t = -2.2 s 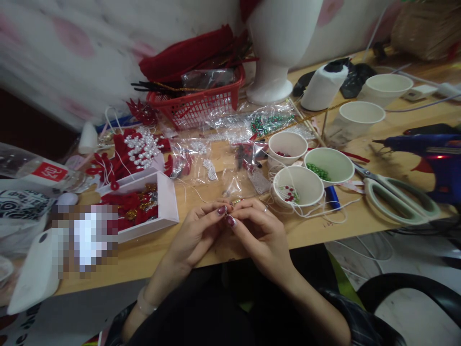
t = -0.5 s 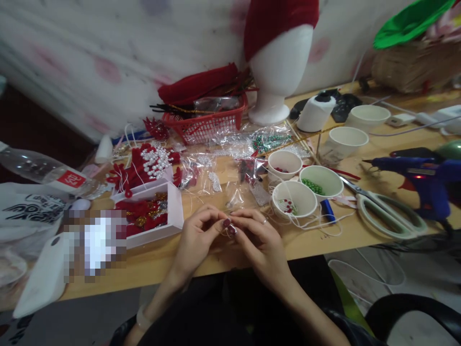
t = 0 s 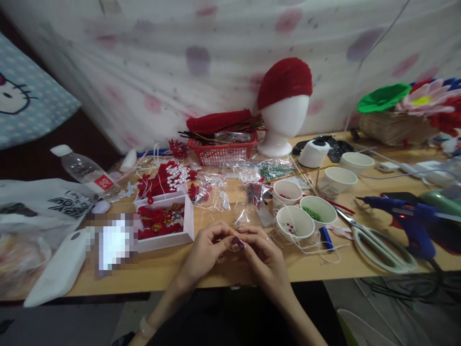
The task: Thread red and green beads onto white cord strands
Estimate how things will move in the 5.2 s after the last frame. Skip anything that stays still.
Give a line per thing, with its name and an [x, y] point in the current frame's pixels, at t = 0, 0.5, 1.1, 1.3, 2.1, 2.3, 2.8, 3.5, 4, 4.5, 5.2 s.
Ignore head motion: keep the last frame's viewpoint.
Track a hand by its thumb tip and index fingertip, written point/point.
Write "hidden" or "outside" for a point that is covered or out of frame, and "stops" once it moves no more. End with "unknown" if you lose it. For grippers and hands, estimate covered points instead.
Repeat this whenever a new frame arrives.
single beaded white cord strand: [236, 239] [235, 241] [221, 244] [229, 248] [243, 238] [242, 241] [237, 238] stops
left hand: [241, 236]/[236, 243] [238, 238]/[237, 244] [134, 195]/[130, 200] [111, 198]/[109, 205] [241, 229]/[237, 246] [238, 225]/[235, 242] [233, 220]/[228, 234] [229, 219]/[223, 233] [227, 221]/[223, 235] [230, 222]/[224, 235] [232, 223]/[227, 236]
right hand: [241, 242]/[235, 243] [241, 244]/[235, 246] [236, 247]/[237, 249] [242, 248]/[245, 251] [245, 234]/[244, 239] [246, 230]/[237, 237] [244, 237]/[233, 240] [236, 253]/[231, 243] [236, 248]/[231, 249] stops

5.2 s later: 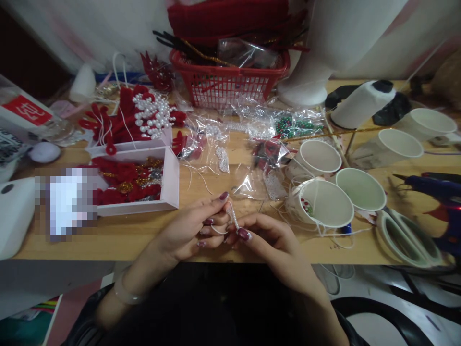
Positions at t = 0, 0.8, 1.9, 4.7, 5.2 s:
single beaded white cord strand: [233, 216] [235, 221] [238, 222] [223, 214] [245, 227]
left hand: [232, 195]/[223, 213] [234, 199]/[228, 215] [237, 204]/[229, 223] unknown

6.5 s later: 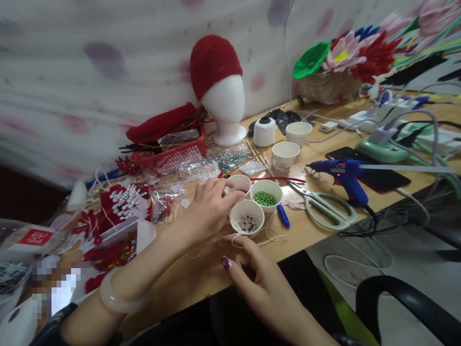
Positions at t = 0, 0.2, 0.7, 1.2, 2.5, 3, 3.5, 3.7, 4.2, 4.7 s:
bunch of beaded white cord strands: [244, 223] [244, 223] [244, 224] [241, 223] [235, 209] [230, 188] [215, 197] [212, 193] [209, 240] [207, 272]
left hand: [227, 206]/[242, 197] [226, 204]/[238, 199] [227, 207]/[228, 211] [224, 218]/[224, 224] [227, 191]/[215, 212] [224, 165]/[210, 191] [205, 168]/[194, 201] [205, 177]/[196, 201] [201, 232]/[196, 252] [193, 286]/[189, 304]
right hand: [224, 262]/[218, 246] [223, 265]/[216, 244] [222, 263]/[215, 241] [220, 268]/[211, 238] [247, 277]/[229, 260] [272, 264]/[257, 260] [299, 220]/[271, 222] [292, 222]/[268, 226] [249, 213]/[238, 212] [196, 214]/[196, 222]

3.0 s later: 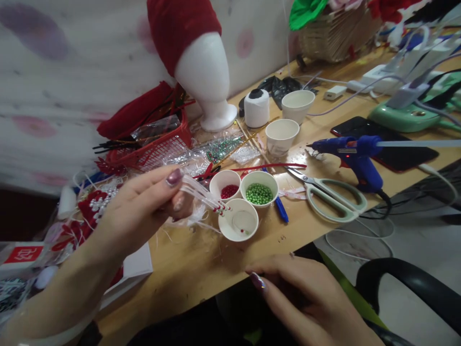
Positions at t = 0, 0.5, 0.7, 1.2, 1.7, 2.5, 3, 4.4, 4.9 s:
bunch of beaded white cord strands: [205, 196] [190, 208] [190, 200] [196, 250] [201, 278] [186, 265] [162, 260] [144, 258] [159, 261]
white paper cup: [238, 221] [238, 221] [238, 221] [238, 221] [238, 221] [216, 252] [240, 236] [252, 230] [252, 230]
left hand: [186, 170]/[173, 207] [163, 177]/[156, 222] [171, 185]/[163, 218] [177, 252]/[175, 273] [179, 305]/[178, 320] [159, 265]/[168, 280] [95, 256]/[119, 286] [108, 260]/[122, 283] [113, 253]/[112, 277]
right hand: [264, 281]/[246, 278] [295, 232]/[261, 232] [287, 234]/[258, 236] [228, 232]/[216, 228] [183, 217]/[185, 224] [222, 269]/[193, 249] [234, 252]/[232, 220] [269, 293]/[269, 274] [170, 250]/[144, 276]

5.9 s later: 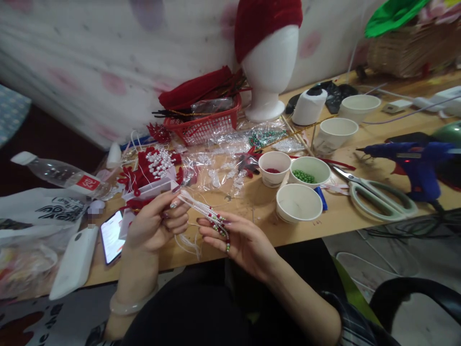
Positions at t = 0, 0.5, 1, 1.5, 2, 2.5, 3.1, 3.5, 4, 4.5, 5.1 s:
left hand: [184, 193]/[170, 209] [187, 196]/[174, 216] [189, 199]/[176, 219] [192, 199]/[183, 219] [191, 201]/[184, 219] [189, 203]/[181, 221] [188, 204]/[177, 222] [186, 204]/[178, 221] stops
right hand: [222, 225]/[209, 216] [227, 211]/[211, 216] [223, 226]/[214, 217] [221, 226]/[212, 223] [228, 210]/[213, 221] [229, 225]/[215, 220] [236, 212]/[224, 219] [231, 215]/[218, 218] [225, 221]/[216, 213] [227, 225]/[219, 216] [228, 219]/[219, 215]

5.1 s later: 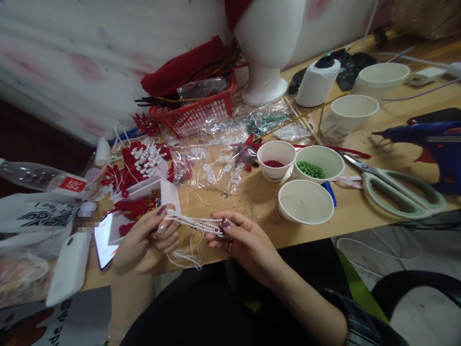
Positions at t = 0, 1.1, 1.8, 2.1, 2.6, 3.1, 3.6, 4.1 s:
left hand: [168, 212]/[163, 232] [168, 211]/[163, 232] [169, 210]/[163, 232] [169, 212]/[162, 234] [169, 213]/[162, 232] [170, 212]/[163, 232] [163, 206]/[155, 237] unknown
right hand: [222, 225]/[213, 219] [220, 231]/[217, 218] [226, 230]/[219, 216] [228, 228]/[219, 212] [226, 224]/[216, 213] [226, 236]/[217, 214] [218, 245]/[213, 224] [284, 324]/[265, 306]

